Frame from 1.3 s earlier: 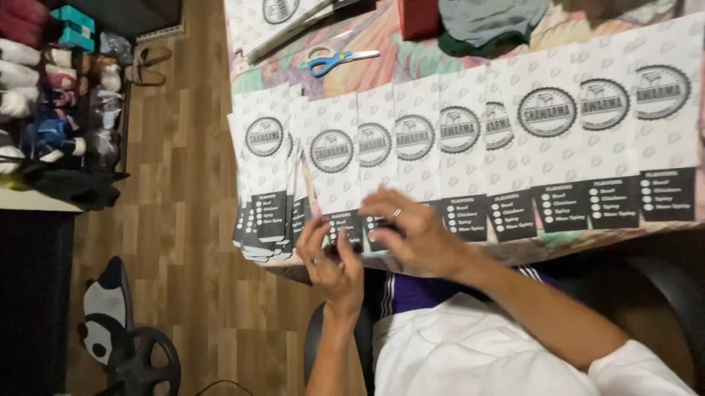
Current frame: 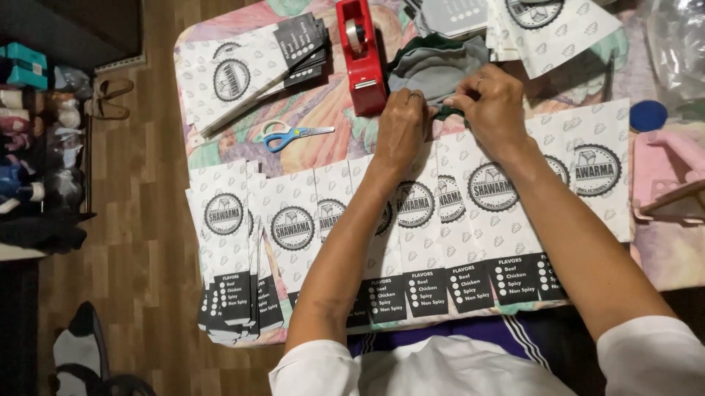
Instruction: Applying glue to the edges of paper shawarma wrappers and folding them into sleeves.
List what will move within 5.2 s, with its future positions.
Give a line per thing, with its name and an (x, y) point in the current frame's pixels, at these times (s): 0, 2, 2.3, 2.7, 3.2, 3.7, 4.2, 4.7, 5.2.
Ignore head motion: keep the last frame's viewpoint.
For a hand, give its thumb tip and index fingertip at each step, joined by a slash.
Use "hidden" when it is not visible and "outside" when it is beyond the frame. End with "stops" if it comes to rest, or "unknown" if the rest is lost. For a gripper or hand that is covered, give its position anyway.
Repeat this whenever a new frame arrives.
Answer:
bunch of shawarma wrappers: (452, 220) (452, 220) (449, 217) (442, 219) (412, 227) (411, 224) (438, 206) (373, 205) (389, 204)
left hand: (435, 104)/(420, 107) (270, 265)/(273, 275) (296, 258)/(269, 251) (325, 246)/(285, 238) (374, 248)/(338, 230) (400, 251)/(364, 225) (388, 242)/(365, 217) (337, 237)/(367, 192) (337, 234)/(377, 194)
right hand: (443, 100)/(457, 95) (566, 232)/(574, 235) (577, 224)/(619, 212) (562, 233)/(575, 211) (489, 250)/(483, 229) (435, 249)/(466, 205) (430, 240)/(441, 210) (411, 245)/(415, 220) (449, 223)/(441, 192)

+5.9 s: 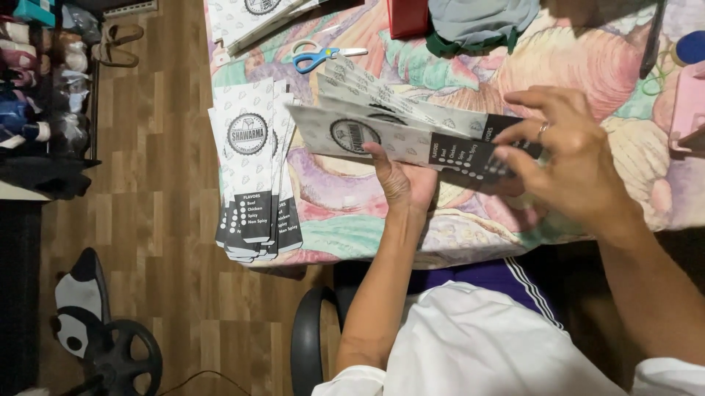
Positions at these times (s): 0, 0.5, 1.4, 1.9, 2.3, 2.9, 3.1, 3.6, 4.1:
bunch of shawarma wrappers: (408, 132) (406, 132) (414, 174) (432, 160) (423, 171) (420, 175) stops
left hand: (368, 146)/(398, 111) (419, 138)/(429, 120) (350, 184)/(329, 159) (371, 181)/(353, 150) (382, 178)/(352, 142) (383, 178)/(355, 149) stops
right hand: (500, 150)/(503, 131) (471, 158)/(509, 117) (510, 151)/(526, 141) (553, 128)/(564, 94) (577, 115)/(549, 102) (537, 152)/(538, 150) (545, 143)/(547, 141) (530, 151)/(534, 144) (536, 142)/(537, 137)

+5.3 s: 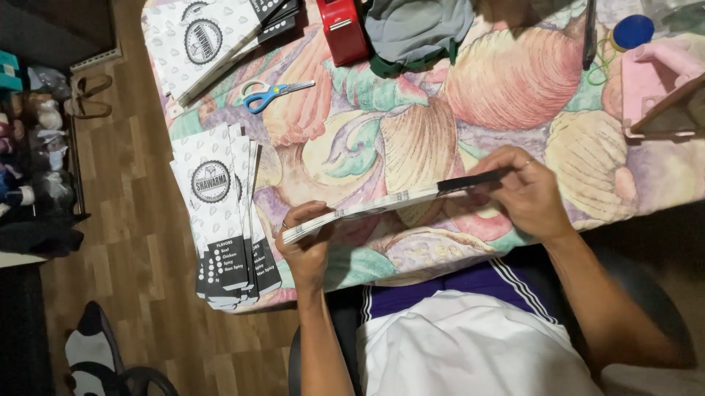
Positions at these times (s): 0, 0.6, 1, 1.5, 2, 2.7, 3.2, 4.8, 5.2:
bunch of shawarma wrappers: (397, 201) (348, 350) (348, 360) (458, 343) (380, 331) (415, 295) (414, 299) hidden hidden
white and black shawarma wrapper: (216, 209) (216, 209) (216, 209) (216, 209) (216, 209) (216, 209) (216, 209) (215, 204) (232, 199)
left hand: (338, 217)/(322, 205) outside/(520, 365) (472, 369)/(472, 386) (424, 392)/(430, 376) (376, 335)/(379, 325) (393, 296)/(389, 302) (388, 291)/(390, 292) (265, 257)/(218, 248) (260, 263)/(246, 244)
right hand: (476, 186)/(483, 170) (549, 341)/(571, 341) (498, 369)/(525, 370) (507, 354)/(473, 306) (523, 264)/(502, 250) (452, 276)/(424, 247) (437, 289)/(432, 272) outside (373, 80)/(369, 64)

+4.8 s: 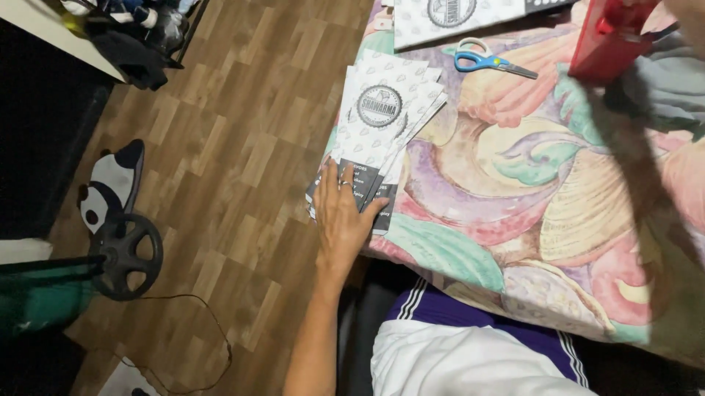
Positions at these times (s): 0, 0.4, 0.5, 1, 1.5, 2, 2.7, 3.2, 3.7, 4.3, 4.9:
white and black shawarma wrapper: (372, 126) (387, 132) (415, 140) (572, 178) (659, 213) (703, 220) outside outside outside outside outside
white and black shawarma wrapper: hidden hidden hidden (495, 188) (556, 190) (565, 190) (565, 190) (565, 190) (587, 203) (703, 237) outside
white and black shawarma wrapper: hidden hidden hidden hidden (525, 174) (534, 177) (534, 177) (534, 177) (555, 190) (654, 216) (644, 223)
left hand: (387, 201)/(350, 167) (370, 203)/(371, 179) (390, 210)/(398, 189) (548, 271)/(543, 241) (556, 247)/(555, 203) (618, 321)/(624, 307) (616, 313)/(617, 312) (603, 305)/(626, 303) (557, 308)/(628, 269) (649, 281)/(653, 256) (644, 264)/(617, 232)
right hand: outside (612, 107)/(618, 90) (602, 156)/(609, 139) (542, 268)/(546, 238) (585, 304)/(605, 273) (623, 325)/(636, 306) (635, 320)/(637, 319) (672, 321)/(656, 313) (690, 342)/(696, 324) (664, 346)/(700, 328) outside

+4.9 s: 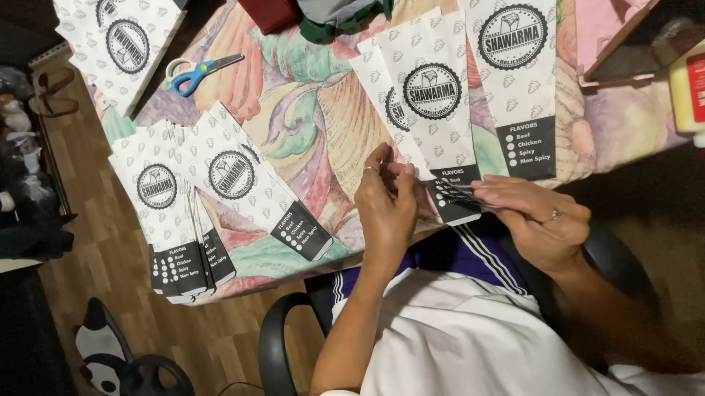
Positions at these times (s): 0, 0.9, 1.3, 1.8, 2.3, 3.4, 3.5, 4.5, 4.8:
white and black shawarma wrapper: (515, 68) (515, 68) (515, 68) (515, 68) (515, 68) (521, 70) (534, 69) (542, 74) (542, 74)
white and black shawarma wrapper: (437, 119) (439, 119) (410, 116) (433, 113) (476, 110) (439, 100) (450, 97) (476, 91) (476, 91)
white and black shawarma wrapper: (400, 123) (371, 141) (347, 149) (380, 158) (380, 127) stops
white and black shawarma wrapper: hidden hidden hidden (408, 129) (289, 155) (294, 169) stops
left hand: (406, 166)/(384, 147) (354, 172)/(353, 163) (338, 181)/(334, 158) (374, 189)/(361, 166) (315, 186)/(288, 170) (474, 200)/(470, 166) (494, 194)/(487, 161) (498, 209)/(495, 200) (495, 199)/(494, 194)
right hand: (480, 203)/(484, 199) (556, 156)/(580, 154) (508, 205)/(485, 188) (422, 197)/(431, 169) (417, 184)/(427, 160) (524, 173)/(523, 146) (536, 175)/(531, 151) (514, 203)/(511, 188) (508, 192)/(513, 190)

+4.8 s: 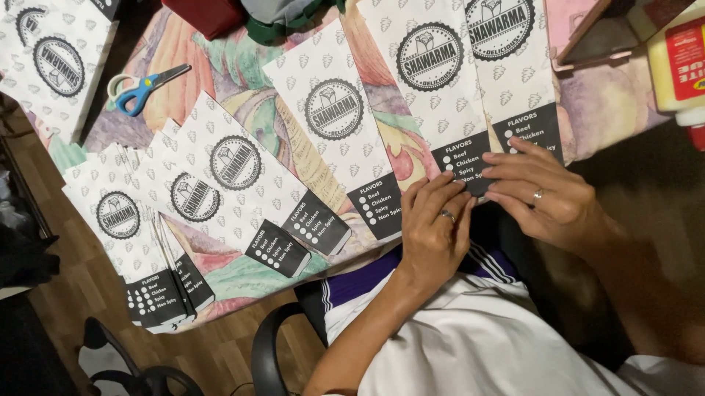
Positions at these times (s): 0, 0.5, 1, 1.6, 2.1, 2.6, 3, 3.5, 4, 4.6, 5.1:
white and black shawarma wrapper: (347, 136) (347, 136) (347, 136) (370, 118) (387, 114) (388, 117) (388, 116) (388, 115) (388, 116) (390, 114) (396, 112)
left hand: (471, 199)/(470, 195) (447, 210)/(470, 171) (460, 200)/(472, 167) (417, 193)/(412, 154) (434, 187)/(430, 153) (439, 224)/(433, 216) (434, 221)/(432, 217) (428, 215)/(426, 219) (438, 212)/(425, 203) (413, 229)/(430, 186) (439, 204)/(435, 186)
right hand: (485, 191)/(489, 189) (512, 176)/(497, 179) (532, 161)/(529, 139) (483, 186)/(470, 169) (482, 188)/(470, 170) (450, 221)/(449, 213) (447, 214)/(451, 212) (451, 206)/(451, 206) (444, 202)/(450, 206) (468, 192)/(458, 189) (482, 193)/(469, 183)

